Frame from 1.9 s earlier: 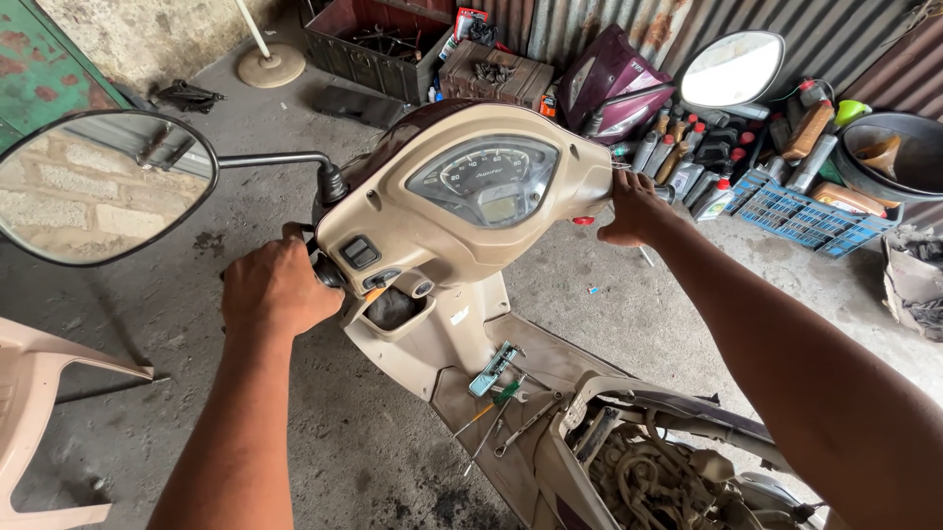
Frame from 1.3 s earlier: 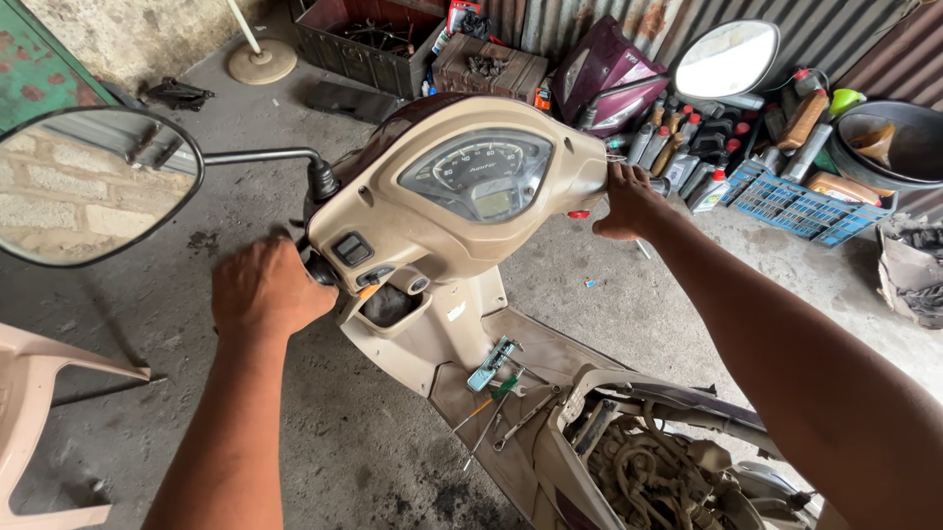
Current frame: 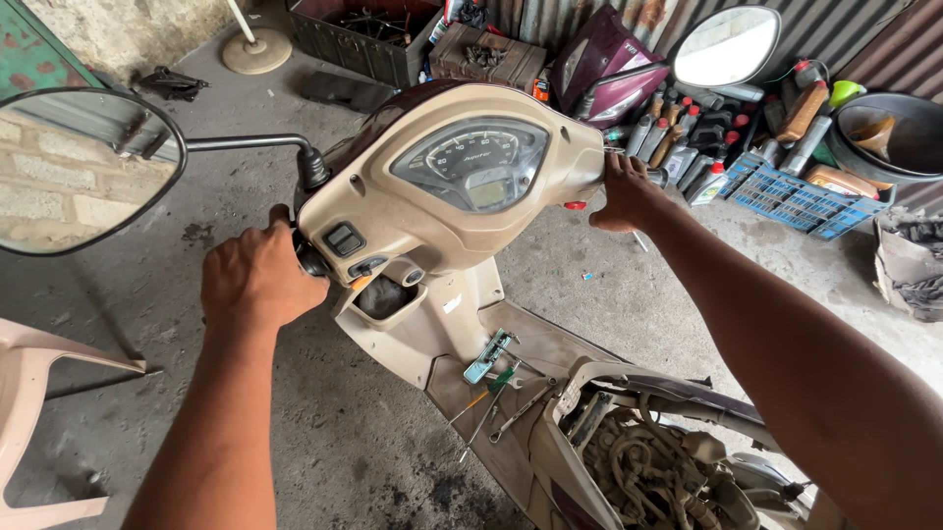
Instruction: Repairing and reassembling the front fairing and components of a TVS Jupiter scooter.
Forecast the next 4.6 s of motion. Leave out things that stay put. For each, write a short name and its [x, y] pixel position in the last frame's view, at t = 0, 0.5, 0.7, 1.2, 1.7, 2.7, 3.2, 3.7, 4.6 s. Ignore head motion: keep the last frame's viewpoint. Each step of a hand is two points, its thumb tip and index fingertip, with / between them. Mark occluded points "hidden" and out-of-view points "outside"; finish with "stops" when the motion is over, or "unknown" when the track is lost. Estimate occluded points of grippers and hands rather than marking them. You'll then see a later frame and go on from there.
scooter handlebar with speedometer and headlight: [457, 174] [457, 179] [455, 179] [453, 176] [440, 182] [411, 169] [415, 172] [389, 135] [423, 97]
left hand: [313, 281]/[279, 229] [309, 283]/[277, 232] [310, 284]/[274, 220] [306, 284]/[279, 230] [310, 295]/[274, 262] [292, 309]/[271, 266] [297, 318]/[283, 258] [321, 295]/[296, 207] [262, 308]/[325, 264]
right hand: [594, 224]/[607, 156] [594, 228]/[605, 160] [592, 237]/[607, 163] [611, 392]/[623, 336] outside unknown

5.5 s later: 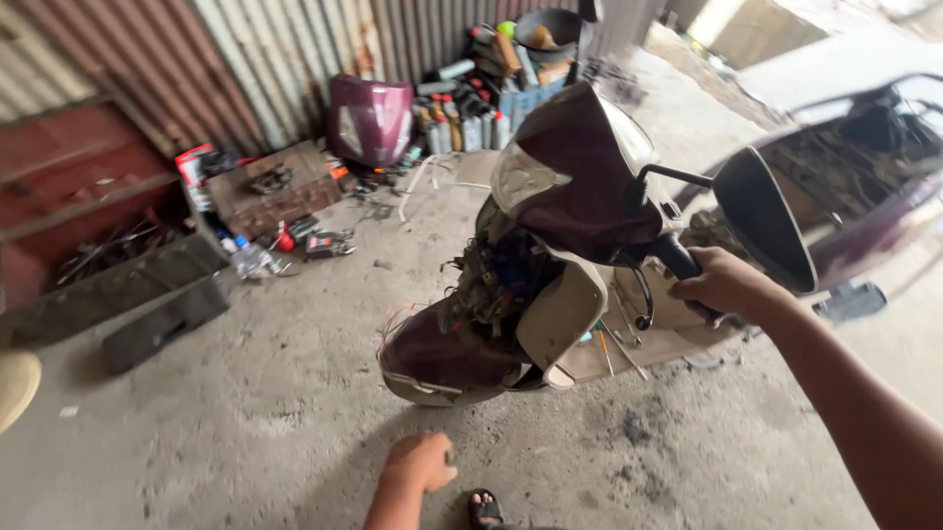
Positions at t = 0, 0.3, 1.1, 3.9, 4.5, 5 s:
scooter handlebar with speedometer and headlight: [578, 177] [582, 177] [607, 185] [644, 182] hidden hidden
maroon front fender with metal guard: [442, 358] [442, 358] [442, 358] [442, 358] [442, 358] [454, 334]
left hand: [449, 473]/[444, 459] [399, 420]/[394, 408] [475, 306]/[498, 263] unknown
right hand: [671, 291]/[673, 276] [680, 303]/[677, 287] [691, 283]/[714, 289] [733, 272]/[773, 286] unknown

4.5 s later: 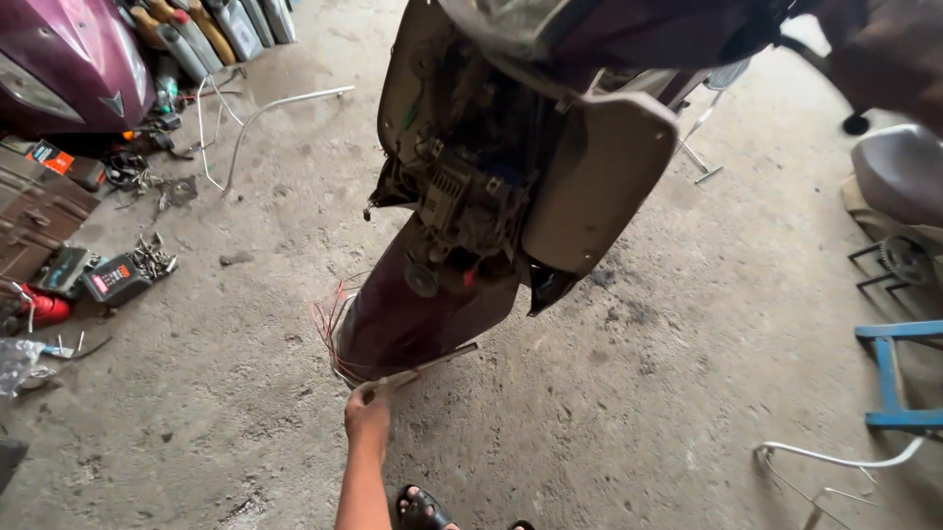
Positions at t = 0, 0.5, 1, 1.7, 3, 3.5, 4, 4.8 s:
maroon front fender with metal guard: [413, 317] [411, 311] [407, 315] [404, 315] [408, 315] [418, 323] [424, 321] [424, 351]
thin red wire: [332, 327] [332, 327] [332, 327] [332, 327] [332, 327] [321, 362] [328, 360] [360, 408]
left hand: [385, 380]/[376, 383] [377, 374]/[383, 381] [381, 374]/[371, 372] [366, 383]/[362, 381] [365, 400]/[342, 396] [371, 415]/[374, 408] [388, 442]/[382, 391] [464, 474]/[433, 413]

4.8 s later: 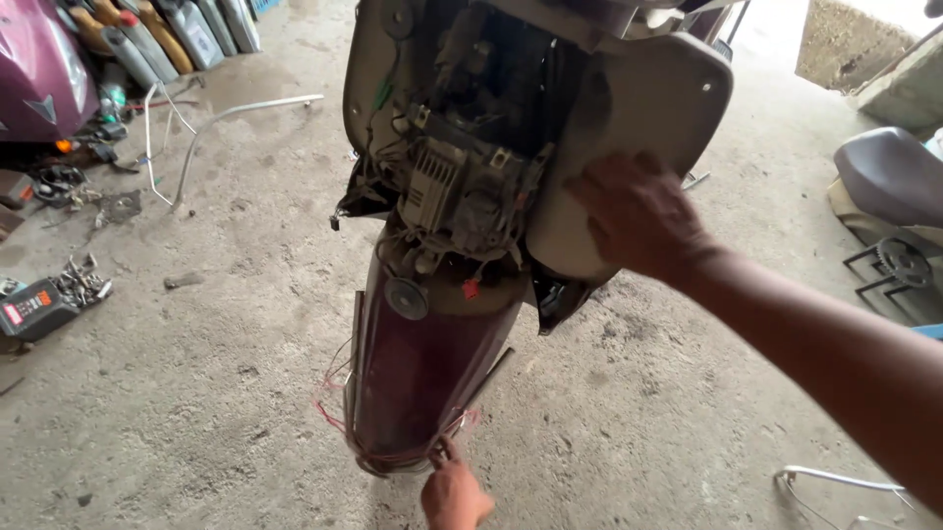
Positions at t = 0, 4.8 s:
thin red wire: [361, 427] [368, 376]
right hand: [594, 205]/[568, 184] [635, 189]/[606, 139]

